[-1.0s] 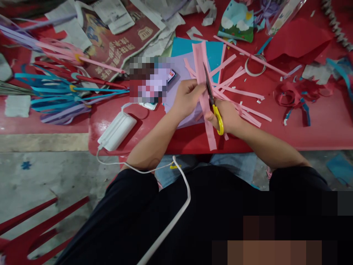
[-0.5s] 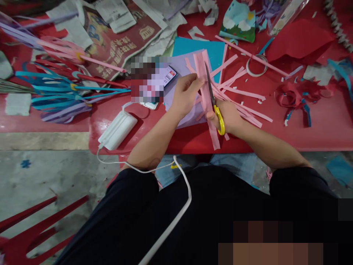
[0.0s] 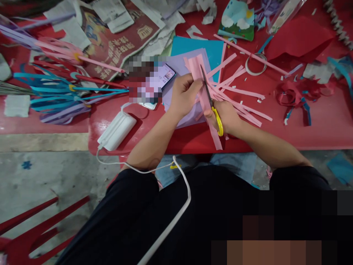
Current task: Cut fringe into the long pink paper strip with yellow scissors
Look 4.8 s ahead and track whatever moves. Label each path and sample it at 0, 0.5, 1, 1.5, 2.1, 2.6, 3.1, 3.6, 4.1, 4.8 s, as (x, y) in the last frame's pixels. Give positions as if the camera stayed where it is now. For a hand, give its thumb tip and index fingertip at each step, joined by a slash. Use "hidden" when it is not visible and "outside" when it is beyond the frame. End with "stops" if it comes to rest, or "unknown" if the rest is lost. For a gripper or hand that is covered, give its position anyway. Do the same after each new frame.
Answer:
yellow-handled scissors: (212, 105) (211, 107) (213, 104) (216, 100) (221, 95) (223, 91) (228, 89) (231, 88) (229, 88) (233, 86)
long pink paper strip: (205, 99) (204, 101) (206, 103) (206, 99) (206, 93) (206, 83) (209, 73) (215, 71) (210, 69) (214, 66)
left hand: (202, 77)/(192, 92) (202, 75)/(192, 93) (207, 88)/(196, 98) unknown

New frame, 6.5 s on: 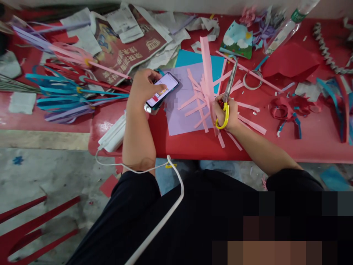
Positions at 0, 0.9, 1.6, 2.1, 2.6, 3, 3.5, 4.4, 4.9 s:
long pink paper strip: (209, 84) (209, 84) (208, 84) (207, 85) (207, 85) (207, 85) (207, 86) (206, 79) (216, 59)
left hand: (170, 88)/(162, 79) (156, 90)/(160, 78) (152, 91)/(158, 78) (158, 91)/(158, 79) (160, 93)/(158, 79) (160, 92)/(157, 79) (160, 90)/(157, 77) (205, 99)/(201, 104) (208, 115)/(205, 117)

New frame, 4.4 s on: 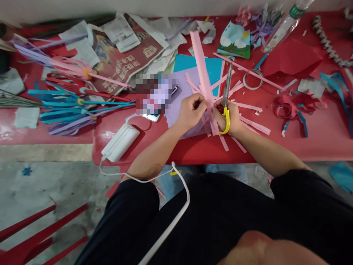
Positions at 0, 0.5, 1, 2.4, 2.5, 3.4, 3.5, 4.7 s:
yellow-handled scissors: (226, 105) (230, 103) (223, 111) (210, 123) stops
long pink paper strip: (205, 82) (215, 63) (176, 53) (168, 58) (172, 57) (181, 57) (180, 57) (178, 59)
left hand: (205, 102)/(202, 108) (210, 119)/(206, 121) (196, 93)/(189, 102) (189, 89)/(188, 100) (192, 91)/(189, 102) (197, 97)/(191, 108) stops
right hand: (209, 109)/(216, 111) (215, 102)/(219, 106) (210, 122)/(210, 118) (195, 135)/(205, 127) (195, 132)/(205, 126) (199, 128)/(206, 127) (200, 128)/(205, 128) (200, 141)/(205, 130)

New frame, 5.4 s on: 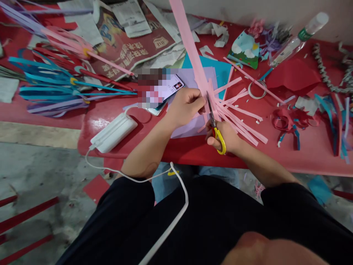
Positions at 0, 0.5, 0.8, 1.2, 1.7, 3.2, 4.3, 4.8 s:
long pink paper strip: (194, 57) (196, 60) (198, 61) (200, 62) (200, 62) (196, 65) (195, 68) (196, 69)
right hand: (207, 142)/(209, 134) (206, 141)/(210, 135) (207, 142)/(210, 136) (207, 135)/(211, 134) (206, 142)/(209, 137) (209, 142)/(207, 142) (207, 134)/(215, 137) (208, 146)/(208, 142)

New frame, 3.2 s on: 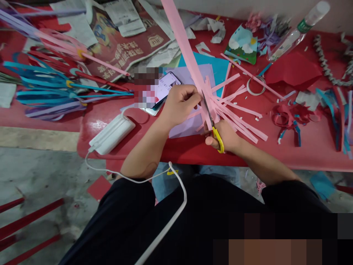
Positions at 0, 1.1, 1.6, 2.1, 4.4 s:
long pink paper strip: (191, 63) (189, 66) (191, 67) (200, 71) (196, 79)
left hand: (201, 94)/(197, 106) (200, 89)/(194, 103) (203, 96)/(197, 105) (209, 106)/(198, 114) (203, 95)/(195, 105)
right hand: (206, 141)/(206, 141) (204, 133)/(213, 136) (206, 145)/(206, 141) (201, 138)/(207, 136) unknown

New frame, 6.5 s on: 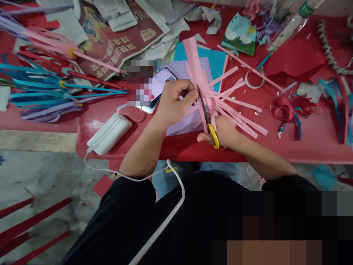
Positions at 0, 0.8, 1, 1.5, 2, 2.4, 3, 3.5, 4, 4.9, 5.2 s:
long pink paper strip: (199, 84) (205, 92) stops
left hand: (203, 88)/(192, 101) (208, 96)/(195, 107) (208, 98)/(196, 108) (200, 99)/(196, 108) (199, 99)/(197, 107) (202, 97)/(197, 107) (203, 96)/(197, 106) (201, 97)/(196, 106) (202, 95)/(196, 106) (202, 97)/(197, 106) (200, 98)/(196, 106)
right hand: (191, 136)/(202, 129) (192, 131)/(202, 120) (192, 130)/(203, 121) (193, 124)/(203, 121) (191, 125)/(205, 119) (192, 124)/(205, 120) (195, 123)/(204, 118) stops

